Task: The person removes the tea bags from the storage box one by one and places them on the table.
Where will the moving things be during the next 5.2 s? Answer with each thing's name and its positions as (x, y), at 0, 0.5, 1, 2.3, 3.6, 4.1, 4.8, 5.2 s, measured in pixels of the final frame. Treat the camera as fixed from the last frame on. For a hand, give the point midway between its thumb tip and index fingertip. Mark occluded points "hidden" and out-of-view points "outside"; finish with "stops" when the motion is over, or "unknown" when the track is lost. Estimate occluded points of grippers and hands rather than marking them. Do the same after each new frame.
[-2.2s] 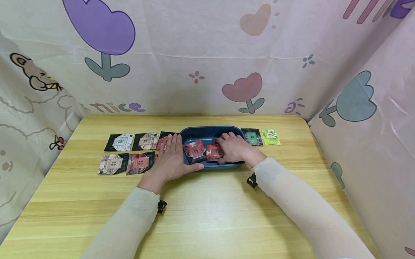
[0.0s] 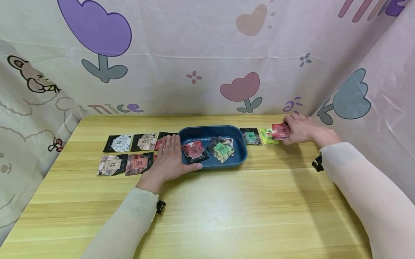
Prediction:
right hand: (281, 133) (290, 133) (289, 134) (224, 133) (212, 150) (214, 152) (215, 150) (220, 145)

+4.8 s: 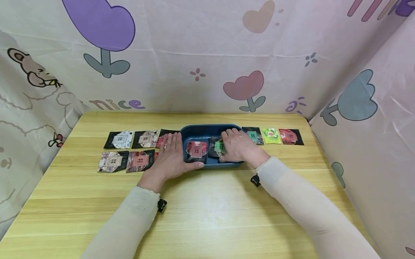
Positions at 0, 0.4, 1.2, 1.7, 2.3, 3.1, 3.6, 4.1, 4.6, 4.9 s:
green and black tea bag: (219, 147) (223, 142) (264, 143) (262, 155) (259, 158) stops
right hand: (217, 149) (223, 145) (264, 144) (261, 157) (255, 158) (254, 146) (226, 138) (216, 146) (215, 149) (215, 150)

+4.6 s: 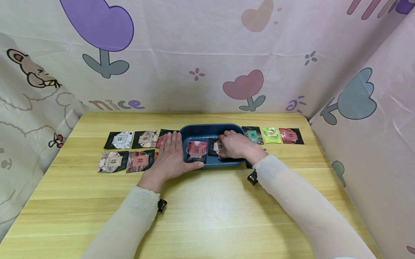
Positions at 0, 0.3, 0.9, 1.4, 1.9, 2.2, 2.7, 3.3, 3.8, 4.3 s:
beige and black tea bag: (218, 147) (218, 147) (217, 147) (218, 147) (219, 144) (223, 140) (251, 136) (277, 151) (278, 155) (280, 155)
right hand: (215, 148) (215, 149) (214, 147) (213, 146) (217, 146) (223, 144) (252, 140) (277, 153) (278, 157) (269, 144)

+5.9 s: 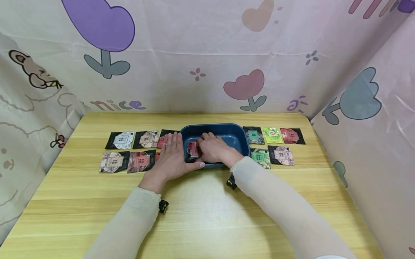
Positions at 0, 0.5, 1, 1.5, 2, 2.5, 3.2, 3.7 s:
red and black tea bag: (194, 149) (194, 149) (199, 147) (205, 147) (215, 141) (250, 142) (297, 149) (302, 154)
right hand: (192, 151) (192, 150) (197, 151) (203, 149) (214, 144) (248, 144) (298, 151) (306, 155)

